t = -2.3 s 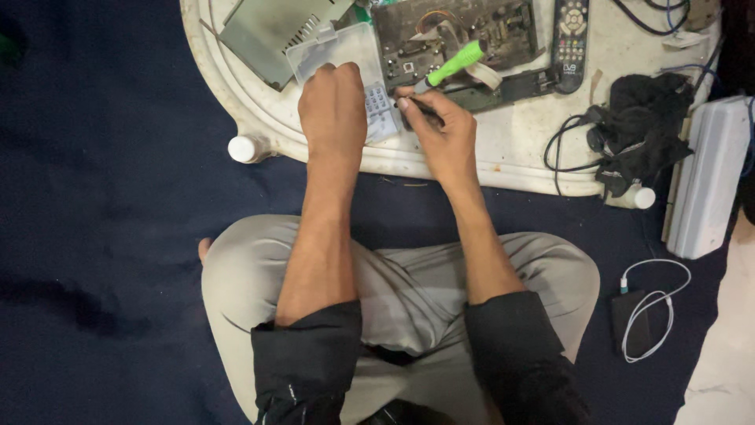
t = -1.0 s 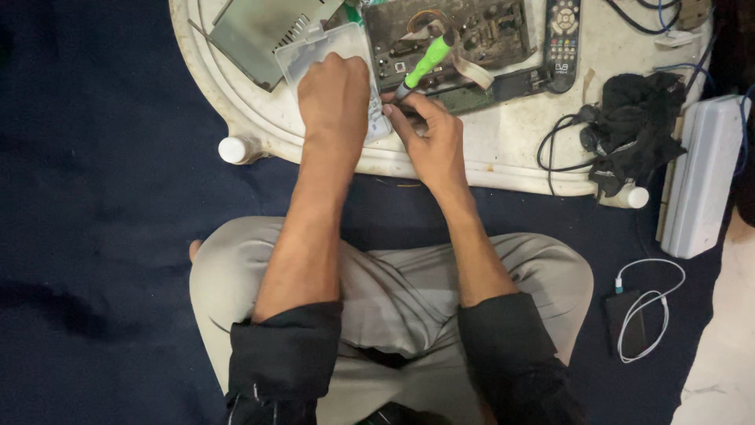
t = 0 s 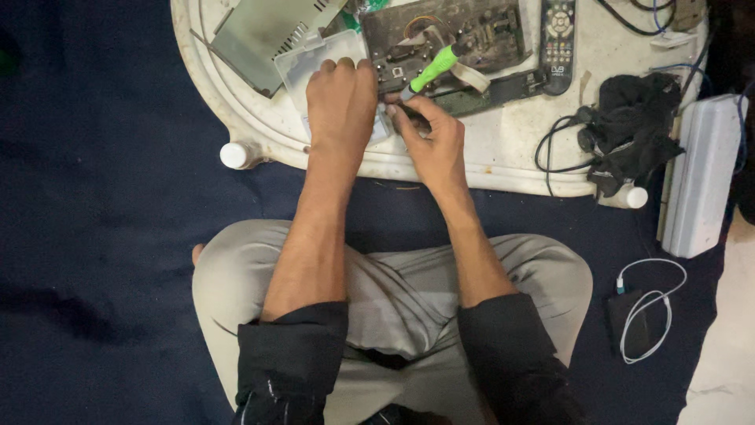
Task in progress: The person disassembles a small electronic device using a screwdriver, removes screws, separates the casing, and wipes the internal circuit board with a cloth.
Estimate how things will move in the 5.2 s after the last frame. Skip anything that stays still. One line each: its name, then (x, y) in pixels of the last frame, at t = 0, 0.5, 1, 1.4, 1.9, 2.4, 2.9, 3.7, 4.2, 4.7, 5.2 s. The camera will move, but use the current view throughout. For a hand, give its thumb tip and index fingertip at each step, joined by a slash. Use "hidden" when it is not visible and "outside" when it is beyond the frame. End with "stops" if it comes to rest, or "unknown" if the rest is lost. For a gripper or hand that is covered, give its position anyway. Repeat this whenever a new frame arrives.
green-handled screwdriver: (427, 73) (483, 66) (508, 83) (513, 82) (521, 74) (516, 70) (480, 62) (440, 61) (460, 65) (454, 82) (454, 82)
black front panel with green circuit board: (478, 98) (478, 98) (478, 98) (478, 98) (478, 98) (478, 98) (478, 98) (478, 98) (521, 79) (536, 77) (528, 77)
left hand: (359, 90)/(361, 82) (395, 76)/(386, 68) (423, 77)/(420, 64) (428, 78)/(423, 64) (438, 83)/(432, 75) (438, 90)/(436, 85) (385, 90)/(399, 76) (429, 77)/(435, 60) (449, 91)/(450, 55) (451, 105)/(452, 58) (462, 98)/(451, 76)
right hand: (393, 111)/(392, 95) (427, 95)/(423, 85) (459, 85)/(450, 69) (465, 86)/(455, 69) (470, 85)/(459, 73) (460, 89)/(451, 78) (439, 95)/(431, 90) (422, 105)/(417, 96) (447, 105)/(444, 90) (445, 116)/(447, 101) (447, 116)/(443, 98)

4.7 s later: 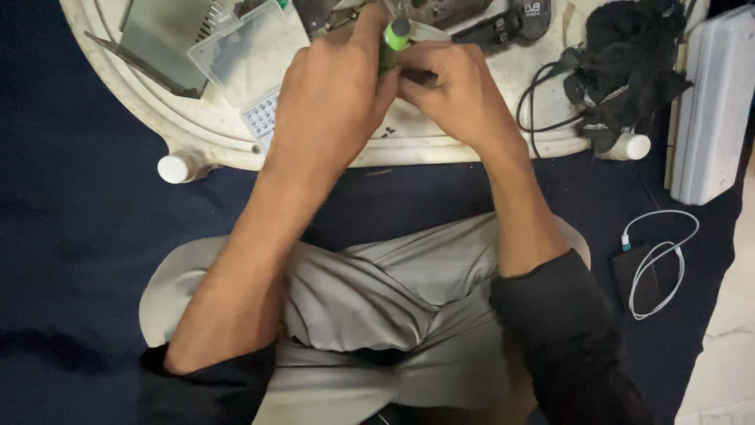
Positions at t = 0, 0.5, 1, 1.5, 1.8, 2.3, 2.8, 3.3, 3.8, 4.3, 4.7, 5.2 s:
green-handled screwdriver: (394, 41) (392, 43) (379, 38) (379, 31) (375, 31) (383, 35) (380, 33) (380, 33) (379, 31) (375, 34) stops
black front panel with green circuit board: (462, 41) (446, 39) (455, 50) (464, 67) (460, 65) (453, 58) stops
left hand: (396, 72)/(384, 10) (405, 63)/(386, 36) (381, 64)/(362, 31) (383, 57)/(361, 25) (379, 56)/(359, 18) (375, 62)/(357, 29) (374, 66)/(355, 28) (372, 61)/(358, 23) (376, 58)/(370, 7) (376, 51)/outside (369, 55)/(360, 2) (380, 47)/(362, 1)
right hand: (398, 83)/(399, 62) (400, 82)/(393, 59) (383, 109)/(382, 74) (387, 107)/(385, 84) (386, 111)/(379, 76) (370, 99)/(370, 84) (366, 105)/(373, 81) (364, 102)/(371, 86) (363, 107)/(366, 92) (365, 102)/(370, 84) (366, 100)/(371, 69) (393, 88)/(396, 75)

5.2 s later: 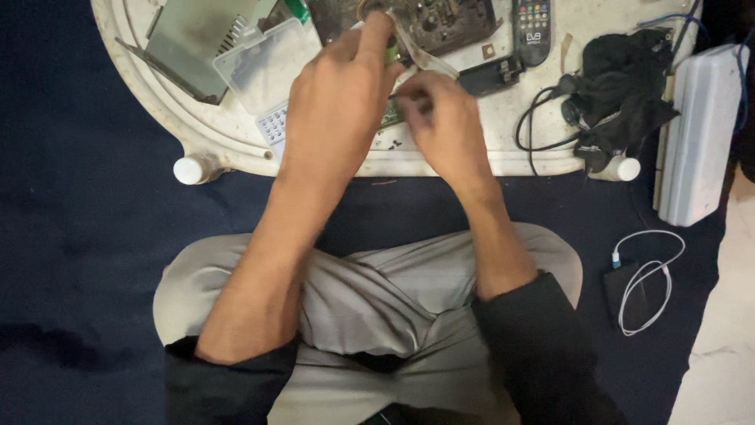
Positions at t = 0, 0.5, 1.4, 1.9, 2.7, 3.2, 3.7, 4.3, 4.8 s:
green-handled screwdriver: (392, 54) (322, 29) (375, 88) (379, 95) (379, 80) (380, 82) (369, 108) (354, 61) (373, 81)
black front panel with green circuit board: (462, 83) (426, 95) (429, 90) (436, 89) (450, 68) (446, 64) (454, 60) (442, 67) (447, 60)
left hand: (398, 69)/(384, 29) (340, 11)/outside (378, 99)/(383, 79) (396, 108)/(390, 91) (402, 99)/(400, 82) (402, 83)/(405, 73) (365, 81)/(371, 71) (367, 69)/(361, 35) (414, 111)/(399, 81)
right hand: (405, 106)/(408, 94) (426, 103)/(429, 113) (426, 103)/(459, 70) (423, 103)/(456, 73) (452, 80)/(513, 10) (453, 52)/outside (467, 62)/(468, 25) (449, 78)/(445, 53) (452, 76)/(450, 46)

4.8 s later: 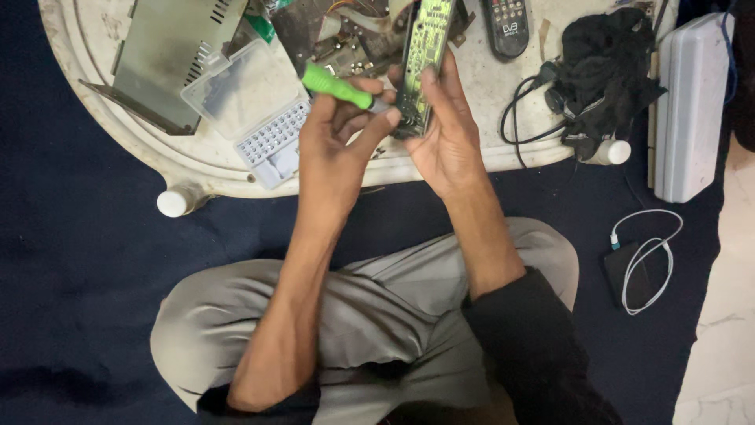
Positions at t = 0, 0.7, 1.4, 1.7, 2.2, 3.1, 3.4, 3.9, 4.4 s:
green-handled screwdriver: (348, 92) (332, 150) (328, 149) (335, 153) (353, 153) (334, 149) (337, 154) (348, 167) (354, 169)
left hand: (395, 120)/(375, 89) (374, 151)/(361, 134) (371, 144)/(357, 129) (376, 147)/(364, 132) (387, 149)/(373, 126) (364, 144)/(363, 129) (363, 149)/(344, 139) (367, 165)/(354, 144) (371, 167)/(358, 151)
right hand: (432, 78)/(428, 41) (458, 70)/(431, 36) (453, 67)/(436, 28) (454, 66)/(438, 27) (449, 67)/(427, 44) (460, 67)/(446, 26) (460, 68)/(451, 23) (470, 63)/(449, 27) (464, 64)/(448, 27)

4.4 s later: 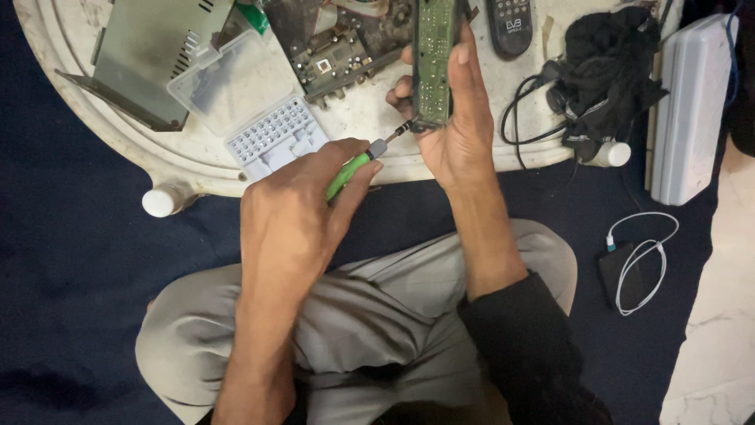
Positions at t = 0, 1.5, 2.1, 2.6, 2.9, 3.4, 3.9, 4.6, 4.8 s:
green-handled screwdriver: (355, 166) (336, 171) (351, 168) (351, 168) (360, 159) (356, 166) (352, 167) (376, 151) (368, 162)
black front panel with green circuit board: (434, 59) (429, 40) (441, 51) (440, 57) (437, 59) stops
left hand: (373, 164)/(359, 147) (363, 147)/(361, 158) (366, 170)/(354, 144) (356, 177)/(352, 149) (356, 176)/(359, 144) (358, 180)/(355, 147) (356, 180)/(354, 147) (367, 179)/(369, 146) (370, 170)/(362, 146)

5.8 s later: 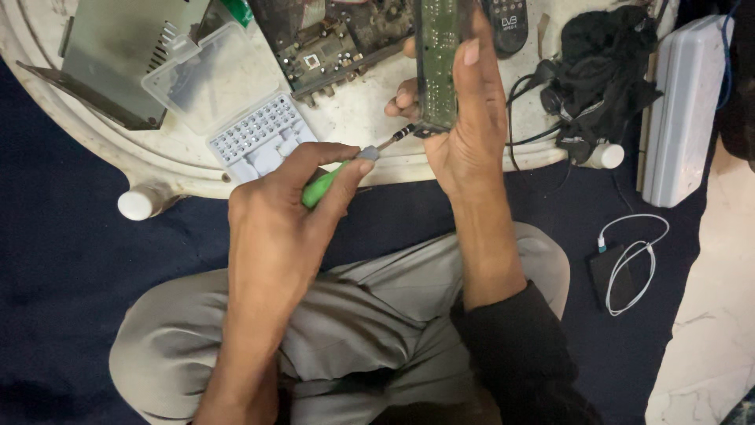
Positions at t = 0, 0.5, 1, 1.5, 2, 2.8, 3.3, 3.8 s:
green-handled screwdriver: (336, 176) (350, 171) (380, 150) (370, 168) (375, 159) (345, 182) stops
left hand: (362, 166)/(353, 153) (372, 173)/(355, 144) (371, 180)/(371, 147) (383, 171)/(369, 150) (368, 162)/(368, 163) (368, 178)/(354, 161) stops
right hand: (481, 54)/(465, 6) (482, 53)/(467, 6) (481, 52)/(466, 5) (478, 54)/(469, 6) (473, 57)/(465, 4) (480, 53)/(463, 3) (487, 52)/(463, 3) (496, 47)/outside

